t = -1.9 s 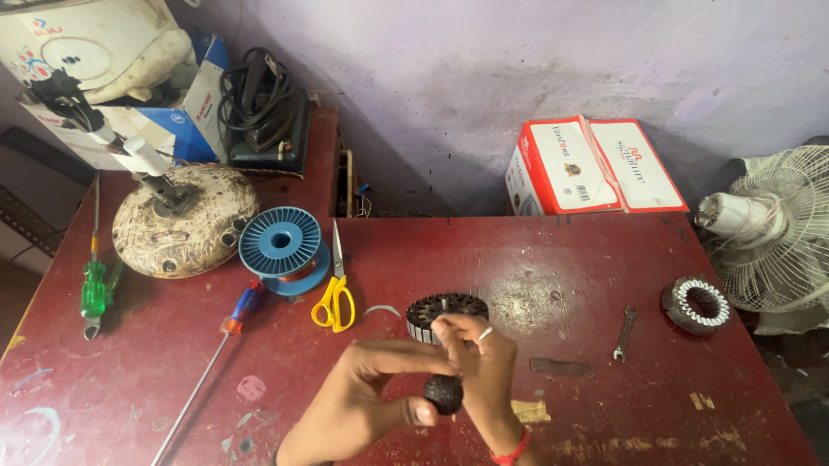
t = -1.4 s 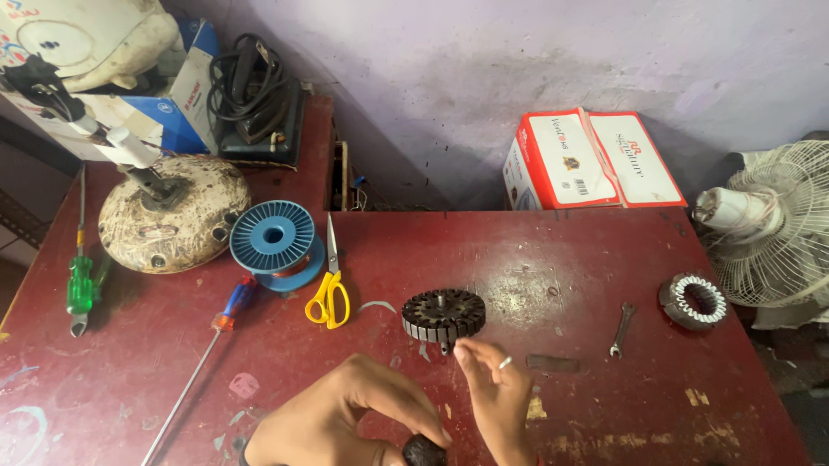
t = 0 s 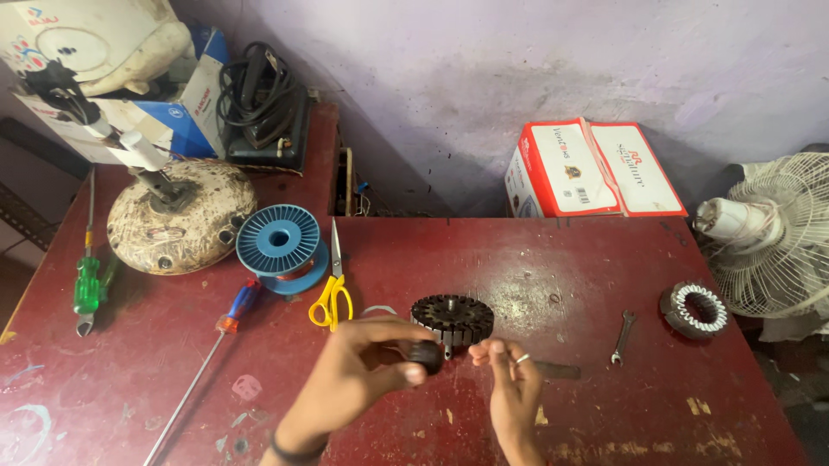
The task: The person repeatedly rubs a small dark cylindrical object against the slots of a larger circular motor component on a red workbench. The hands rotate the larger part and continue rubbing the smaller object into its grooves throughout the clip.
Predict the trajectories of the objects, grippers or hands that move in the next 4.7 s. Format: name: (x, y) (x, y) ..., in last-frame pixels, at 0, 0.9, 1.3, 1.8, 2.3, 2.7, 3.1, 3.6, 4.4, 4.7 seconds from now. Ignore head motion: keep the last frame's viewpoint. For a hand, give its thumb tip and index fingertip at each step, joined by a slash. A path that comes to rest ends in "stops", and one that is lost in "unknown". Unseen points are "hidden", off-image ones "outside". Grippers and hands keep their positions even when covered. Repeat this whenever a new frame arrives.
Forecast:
small dark ball of wound wire: (425, 356) (430, 304) (439, 315) (431, 309) (411, 297) (411, 300) (413, 301) (410, 304) (427, 306) (427, 306)
left hand: (420, 373)/(427, 338) (428, 309)/(430, 292) (439, 321)/(442, 307) (430, 313)/(435, 303) (406, 293)/(417, 291) (407, 296)/(416, 293) (410, 299)/(418, 293) (407, 303)/(415, 298) (426, 309)/(431, 298) (424, 307)/(431, 296)
right hand: (494, 347)/(479, 347) (475, 343)/(474, 360) (481, 338)/(485, 355) (476, 343)/(485, 359) (477, 335)/(487, 353) (478, 336)/(485, 352) (475, 348)/(493, 363) (467, 348)/(478, 363) (475, 348)/(461, 347) (449, 367)/(437, 372)

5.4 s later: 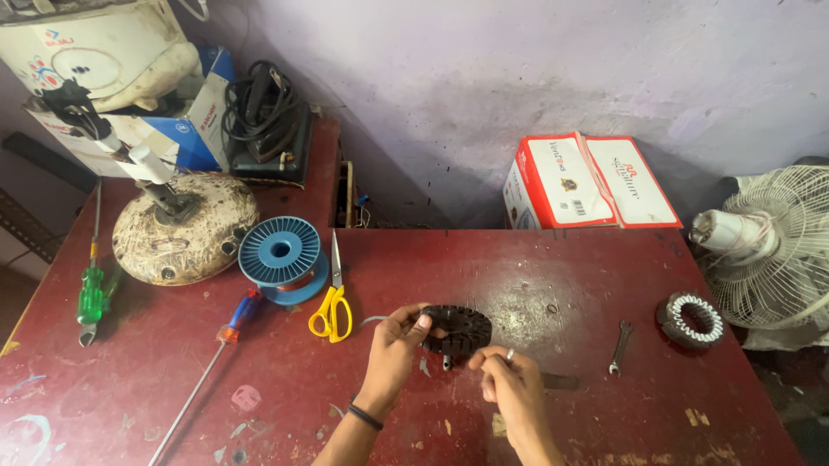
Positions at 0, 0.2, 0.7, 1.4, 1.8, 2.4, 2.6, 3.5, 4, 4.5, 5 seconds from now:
small dark ball of wound wire: (430, 316) (421, 314) (419, 316) (422, 317) (425, 317) (426, 317) (426, 316) (437, 316) (468, 372) (464, 329) (455, 335)
left hand: (426, 315)/(433, 306) (416, 316)/(423, 308) (415, 316)/(422, 306) (420, 319)/(425, 307) (421, 320)/(426, 308) (422, 319)/(429, 307) (423, 317)/(430, 307) (438, 329)/(431, 305) (462, 385)/(472, 351) (460, 350)/(461, 307) (449, 355)/(455, 319)
right hand: (484, 364)/(472, 370) (498, 379)/(485, 382) (491, 401)/(484, 406) (502, 367)/(501, 381) (498, 354)/(496, 365) (506, 318)/(497, 313) (499, 315)/(493, 311) (441, 348)/(445, 323) (477, 354)/(472, 349) (458, 362)/(458, 376) (453, 350)/(449, 350)

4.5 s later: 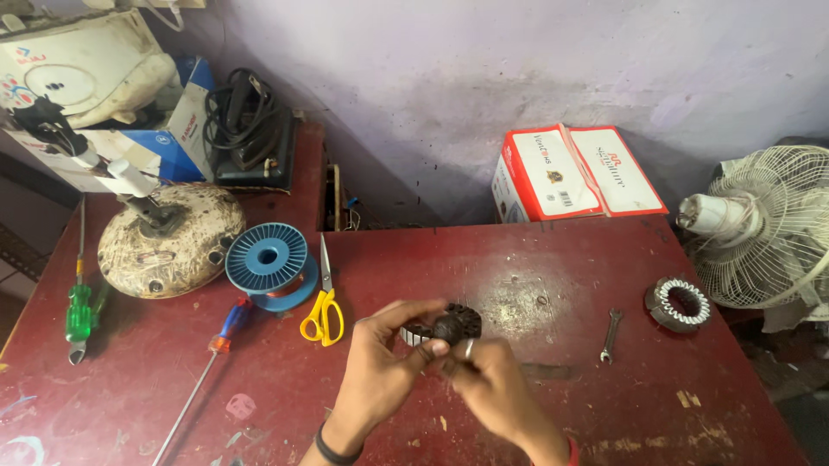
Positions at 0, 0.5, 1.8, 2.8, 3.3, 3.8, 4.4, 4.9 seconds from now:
small dark ball of wound wire: (447, 329) (437, 335) (438, 393) hidden hidden hidden (417, 303) (416, 306)
left hand: (444, 350)/(443, 307) (432, 356)/(437, 319) (429, 411)/(445, 380) outside outside outside (412, 308)/(418, 293) (413, 313)/(418, 297)
right hand: (444, 363)/(445, 377) (438, 350)/(434, 351) (453, 365)/(449, 360) (451, 374)/(453, 368) (476, 348)/(475, 344) (466, 366)/(462, 361) (449, 380)/(446, 384) (454, 386)/(449, 391)

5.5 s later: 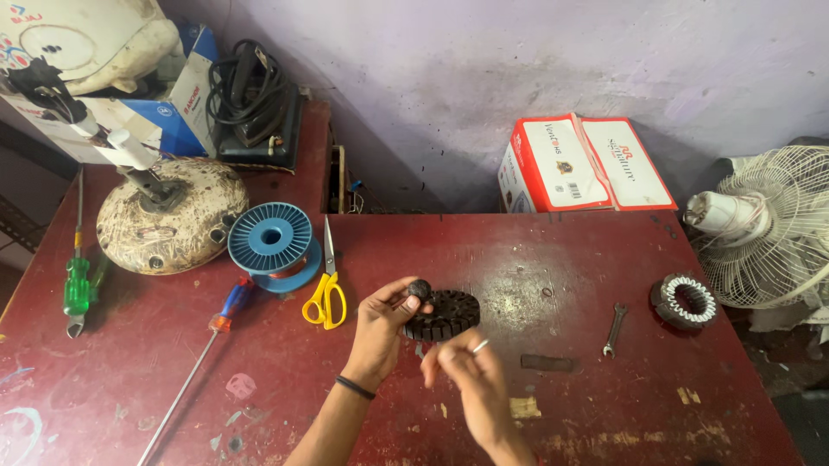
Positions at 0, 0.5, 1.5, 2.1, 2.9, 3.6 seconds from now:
small dark ball of wound wire: (418, 290) (421, 289) (423, 288) (411, 285) (453, 324) (428, 300)
left hand: (416, 299)/(418, 280) (418, 297)/(421, 280) (420, 297)/(422, 279) (412, 295)/(410, 274) (446, 336)/(451, 303) (423, 319)/(430, 288)
right hand: (450, 350)/(445, 358) (436, 355)/(431, 363) (496, 331)/(486, 343) (573, 347)/(607, 306) (458, 293)/(455, 291) (430, 340)/(434, 343)

